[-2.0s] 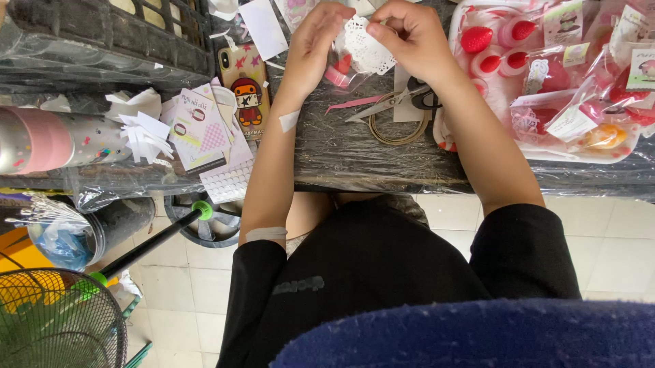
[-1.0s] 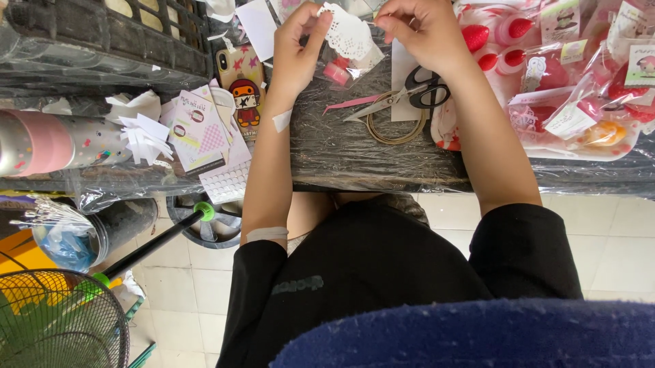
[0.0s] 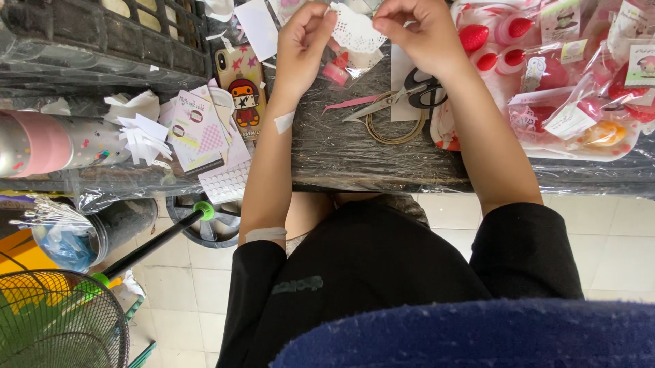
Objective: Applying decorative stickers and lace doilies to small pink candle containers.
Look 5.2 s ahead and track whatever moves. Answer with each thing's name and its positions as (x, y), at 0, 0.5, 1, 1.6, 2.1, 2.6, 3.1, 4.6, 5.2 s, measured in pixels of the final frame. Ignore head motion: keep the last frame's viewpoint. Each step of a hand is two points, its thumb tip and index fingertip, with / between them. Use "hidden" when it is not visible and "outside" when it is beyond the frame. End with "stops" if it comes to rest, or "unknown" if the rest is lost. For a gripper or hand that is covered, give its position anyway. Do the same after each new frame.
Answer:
white lace paper doily: (356, 30) (369, 18) (359, 35) (355, 29) stops
left hand: (333, 18)/(337, 16) (327, 12)/(331, 10) (340, 31)/(340, 14) (325, 16)/(338, 6) (326, 18)/(339, 9) (325, 21)/(338, 12) (324, 18)/(339, 12) (333, 18)/(339, 8) (334, 19)/(340, 10)
right hand: (377, 23)/(376, 21) (388, 8)/(385, 6) (376, 24)/(375, 21) (371, 21)/(376, 18) stops

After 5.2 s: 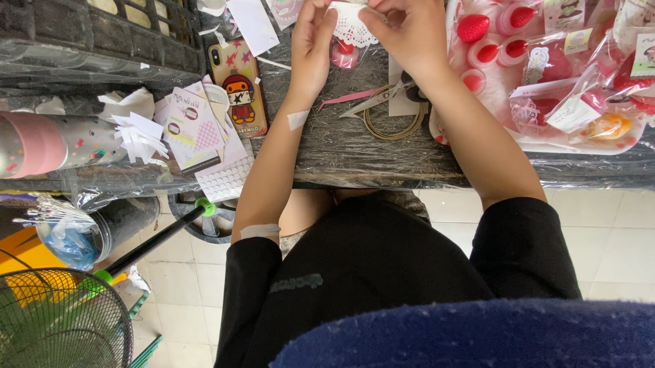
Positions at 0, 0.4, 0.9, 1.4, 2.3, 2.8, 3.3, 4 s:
left hand: (333, 13)/(339, 3) (326, 11)/(333, 4) (311, 8)/outside (321, 8)/outside (329, 11)/outside (329, 12)/outside (326, 8)/outside (317, 7)/(310, 1)

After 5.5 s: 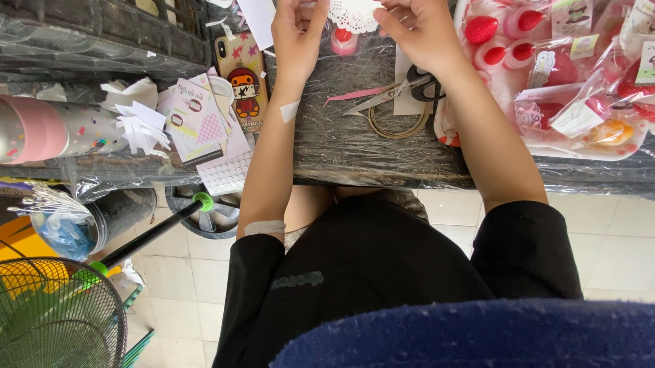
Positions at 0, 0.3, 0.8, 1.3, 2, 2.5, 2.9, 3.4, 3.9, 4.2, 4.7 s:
white lace paper doily: (354, 14) (354, 16) (354, 19) (364, 27) (362, 20) (360, 15) (359, 20) (363, 12) (366, 12) (369, 23) (374, 29)
pink candle in clear bag: (344, 41) (344, 41) (344, 46) (353, 52) (352, 49) (352, 45) (350, 48) (362, 36) (364, 40) (366, 48) (368, 52)
left hand: (325, 3)/outside (325, 3)/outside (334, 8)/outside (349, 16)/(351, 5) (334, 6)/outside (327, 5)/outside (335, 7)/outside (323, 3)/outside (350, 13)/outside (353, 17)/(353, 1) (360, 22)/(362, 10)
right hand: (379, 16)/(381, 10) (377, 16)/(377, 5) (376, 17)/(374, 4) (374, 14)/(379, 9) (384, 13)/(382, 4) outside (383, 12)/(380, 2) (378, 18)/outside (380, 13)/outside (377, 12)/outside (375, 17)/(370, 3)

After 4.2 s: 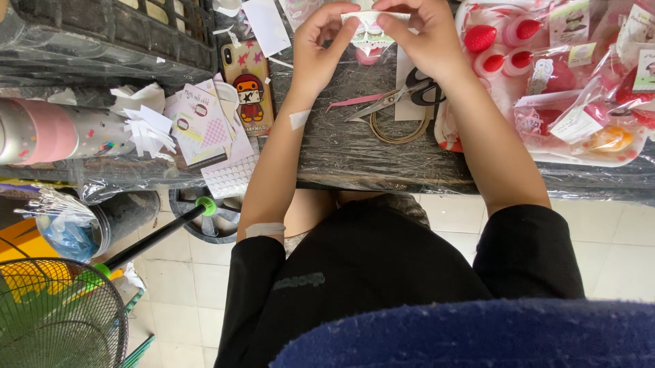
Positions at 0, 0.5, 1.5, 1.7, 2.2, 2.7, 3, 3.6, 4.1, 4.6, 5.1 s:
white lace paper doily: (372, 31) (376, 37) (358, 29) (362, 17) (350, 17) (357, 21) (361, 27) (364, 21) (370, 11) (373, 13) (367, 16)
pink candle in clear bag: (368, 55) (371, 59) (355, 53) (364, 43) (366, 36) (367, 44) (369, 51) (370, 49) (372, 34) (389, 23) (385, 25)
left hand: (356, 25)/(355, 10) (363, 30)/(365, 19) (345, 20)/(348, 11) (329, 10)/outside (349, 21)/outside (327, 13)/outside (329, 13)/(352, 3) (330, 12)/outside (339, 18)/outside (356, 30)/(364, 17) (355, 29)/(359, 13)
right hand: (379, 20)/(377, 9) (377, 25)/(372, 12) (376, 29)/(378, 16) (384, 18)/(387, 8) (372, 33)/(370, 19) (381, 20)/(388, 6) (384, 14)/(386, 6) (390, 3)/(391, 4) outside (366, 34)/(380, 10) (365, 34)/(371, 14)

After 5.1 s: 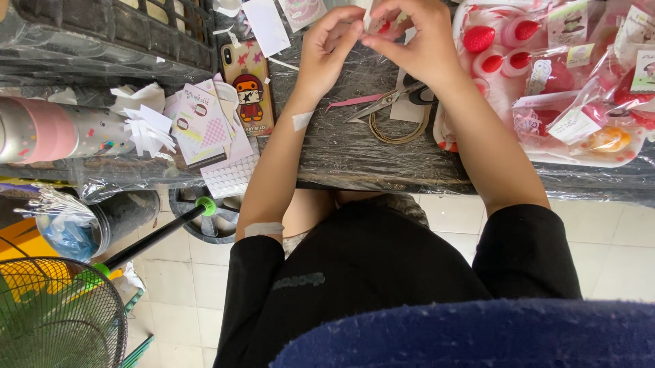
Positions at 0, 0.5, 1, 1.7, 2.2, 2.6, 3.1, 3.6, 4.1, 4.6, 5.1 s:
white lace paper doily: (370, 16) (375, 20) (392, 11) (372, 15) (368, 9) stops
pink candle in clear bag: (388, 26) (377, 37) (371, 29) (335, 18) (360, 44) (361, 49) (369, 42) (369, 40) (369, 39) (371, 44) (373, 46)
left hand: (358, 29)/(362, 14) (356, 25)/(358, 19) (344, 17)/(342, 14) (315, 4)/outside (343, 28)/(344, 8) (346, 25)/(344, 18) (354, 46)/(350, 41) (358, 32)/(348, 18) (356, 31)/(353, 15) (357, 32)/(353, 20) (358, 34)/(354, 21)
right hand: (367, 35)/(374, 14) (384, 16)/(385, 14) outside/(410, 2) (382, 34)/(389, 21) (391, 12)/(389, 4) (387, 23)/(389, 19) (391, 17)/(396, 22) (391, 22)/(396, 23) (389, 21)/(391, 10) (388, 22)/(393, 10) (391, 25)/(394, 14)

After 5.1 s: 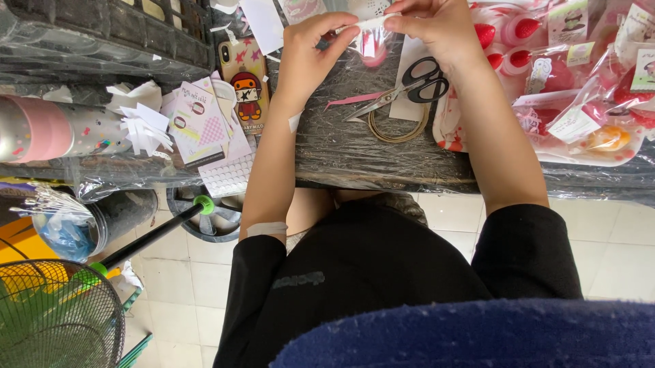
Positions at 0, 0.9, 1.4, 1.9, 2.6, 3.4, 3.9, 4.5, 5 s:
white lace paper doily: (366, 8) (366, 8) (368, 18) (369, 27) (367, 31) (360, 38) (352, 25) (355, 23) (357, 1)
pink candle in clear bag: (372, 44) (371, 37) (363, 21) (348, 22) (350, 51) (347, 56) (341, 47) (352, 49) (365, 33)
left hand: (356, 31)/(353, 19) (350, 32)/(352, 14) (360, 32)/(350, 1) (353, 21)/outside (351, 22)/(346, 11) (345, 23)/(347, 9) (329, 12)/(329, 4) (331, 19)/(329, 8) (334, 12)/outside
right hand: (390, 23)/(393, 11) (396, 13)/(399, 3) (372, 23)/(369, 16) (381, 14)/(379, 9) (375, 21)/(371, 10) (367, 31)/(367, 10) (376, 25)/(377, 9) (382, 21)/(390, 16) (379, 6)/outside

